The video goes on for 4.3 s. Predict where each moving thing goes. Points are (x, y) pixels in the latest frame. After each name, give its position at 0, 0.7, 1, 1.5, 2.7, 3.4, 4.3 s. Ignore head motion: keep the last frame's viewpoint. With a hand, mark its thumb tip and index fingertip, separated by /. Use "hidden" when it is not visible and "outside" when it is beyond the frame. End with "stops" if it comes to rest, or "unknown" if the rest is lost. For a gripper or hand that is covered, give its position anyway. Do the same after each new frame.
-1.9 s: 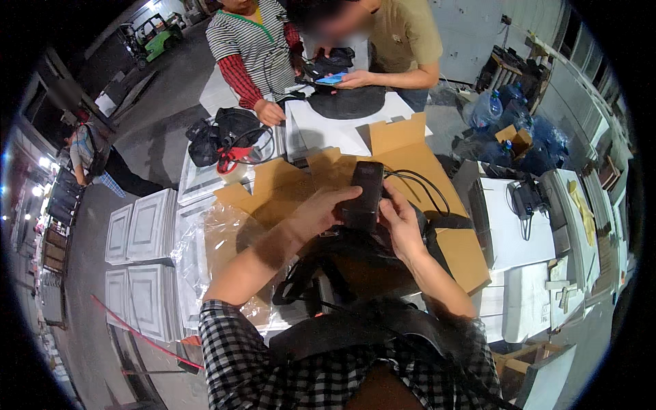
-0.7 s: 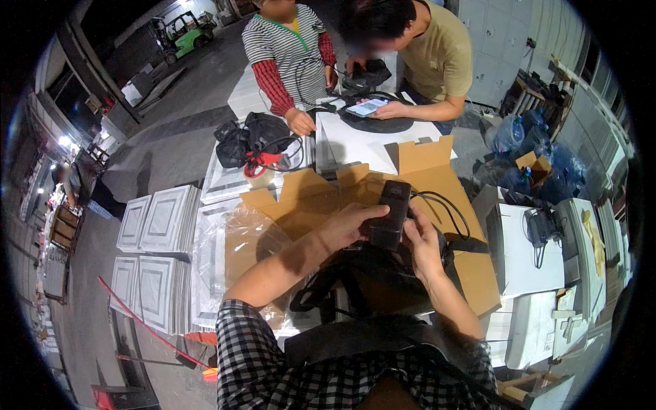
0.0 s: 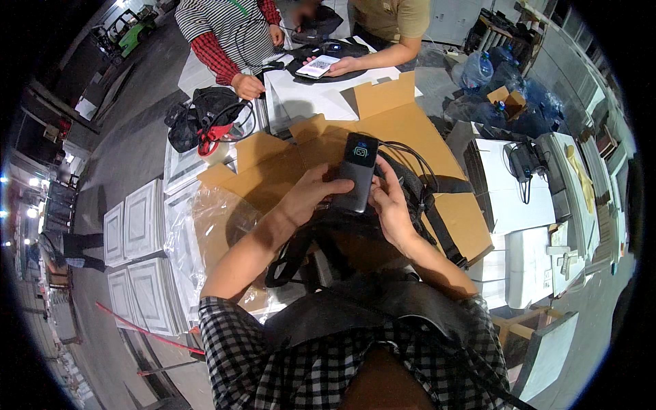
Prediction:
dark gray power bank with display: (356, 172) (355, 174) (352, 174) (313, 179) (319, 135) (321, 138) (321, 141)
black charging cable: (412, 153) (412, 153) (412, 153) (396, 152) (369, 97) (372, 108) (370, 110)
black mesh bag with attached device: (364, 217) (364, 217) (364, 217) (370, 202) (359, 201) stops
left hand: (349, 185)/(353, 173) (349, 184)/(348, 176) (343, 183)/(352, 177) (290, 192)/(298, 183) (320, 148)/(313, 138) (323, 156)/(311, 132) (323, 157)/(311, 135)
right hand: (372, 186)/(374, 155) (372, 189)/(373, 156) (371, 187)/(372, 160) (402, 188)/(398, 179) (410, 195)/(405, 183) (403, 195)/(397, 182) (400, 197)/(394, 183)

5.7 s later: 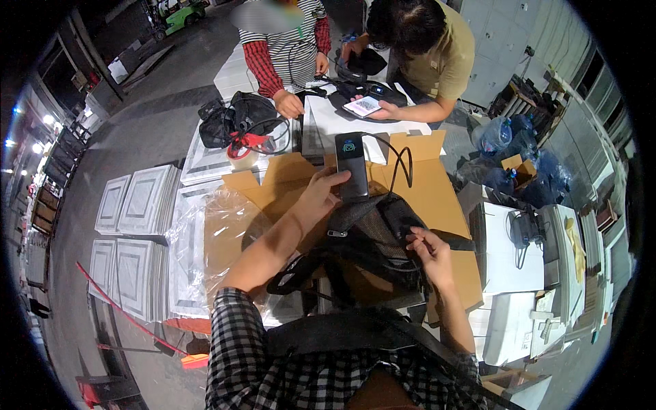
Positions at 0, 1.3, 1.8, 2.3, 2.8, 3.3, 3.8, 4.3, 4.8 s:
dark gray power bank with display: (352, 166) (285, 159) (275, 160) (274, 160) (275, 157) (269, 163) (293, 150) (308, 144) (314, 155)
black charging cable: (408, 154) (335, 171) (312, 183) (304, 183) (306, 178) (332, 151) (340, 149) (345, 155) (344, 173)
left hand: (345, 172)/(350, 169) (284, 171)/(283, 158) (276, 172)/(268, 157) (275, 172)/(266, 156) (273, 170)/(270, 156) (270, 175)/(267, 159) (294, 159)/(293, 149) (305, 152)/(308, 144) (298, 164)/(308, 159)
right hand: (415, 242)/(412, 230) (370, 152)/(371, 163) (338, 190)/(342, 192) (325, 180)/(326, 191) (309, 172)/(306, 178) (338, 131)/(331, 142) (345, 136)/(338, 141) (373, 151)/(365, 152) (383, 162)/(373, 160)

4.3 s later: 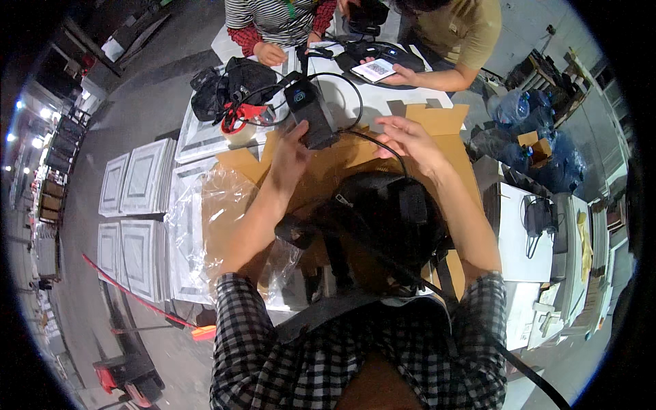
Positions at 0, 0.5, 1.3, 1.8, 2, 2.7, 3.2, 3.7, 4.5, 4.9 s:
dark gray power bank with display: (311, 115) (321, 125) (318, 122) (321, 122) (323, 124) (353, 141) (370, 144) stops
black charging cable: (354, 127) (359, 148) (357, 143) (362, 144) (361, 144) (390, 169) (405, 169) stops
black mesh bag with attached device: (383, 217) (383, 217) (383, 217) (383, 217) (383, 217) (385, 228) (391, 226) stops
left hand: (307, 125)/(311, 115) (301, 137)/(311, 130) (308, 134)/(315, 129) (315, 135)/(319, 127) (315, 137)/(319, 129) (344, 153)/(346, 141) (362, 157)/(361, 139) (372, 154)/(370, 142) (338, 146)/(337, 139) (314, 166)/(315, 155)
right hand: (386, 125)/(377, 124) (398, 138)/(386, 134) (444, 173)/(439, 167) (434, 184)/(433, 175) (423, 201)/(419, 173) (424, 223)/(427, 196) (451, 233)/(453, 218) (443, 236)/(445, 224) (450, 230)/(451, 220) (459, 177)/(463, 170)

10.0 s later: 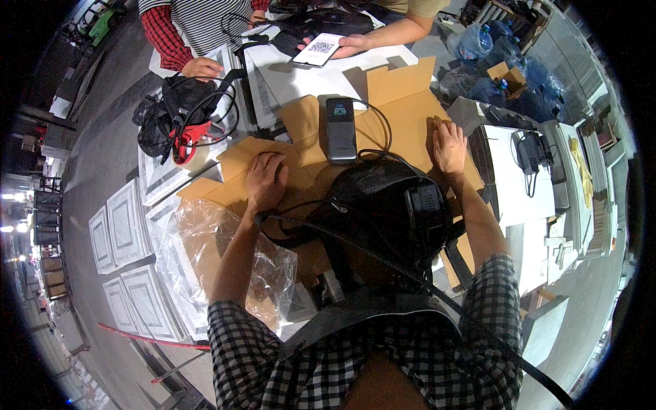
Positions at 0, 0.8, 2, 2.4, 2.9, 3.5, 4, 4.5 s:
left hand: (284, 168)/(281, 157) (284, 169)/(281, 155) (278, 168)/(277, 156) (277, 169)/(277, 157) (296, 167)/(293, 157) (296, 165)/(295, 157) (237, 151)/(248, 138) (277, 150)/(287, 129)
right hand: (436, 133)/(437, 122) (436, 133)/(436, 121) (431, 134)/(434, 122) (430, 135)/(431, 122) (447, 132)/(447, 118) (455, 132)/(456, 121) (446, 130)/(447, 118) (440, 127)/(441, 114)

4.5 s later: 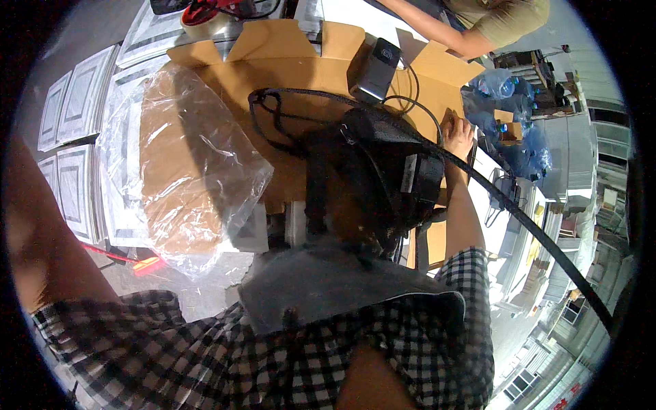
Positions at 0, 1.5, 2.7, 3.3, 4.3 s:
left hand: (344, 38)/(359, 30) (360, 60)/(370, 52) (362, 74)/(374, 66) (365, 79)/(376, 72) (381, 84)/(393, 79)
right hand: (447, 124)/(454, 114) (439, 151)/(424, 144) (445, 192)/(436, 197) (433, 180)/(431, 168) (435, 178)/(432, 169)

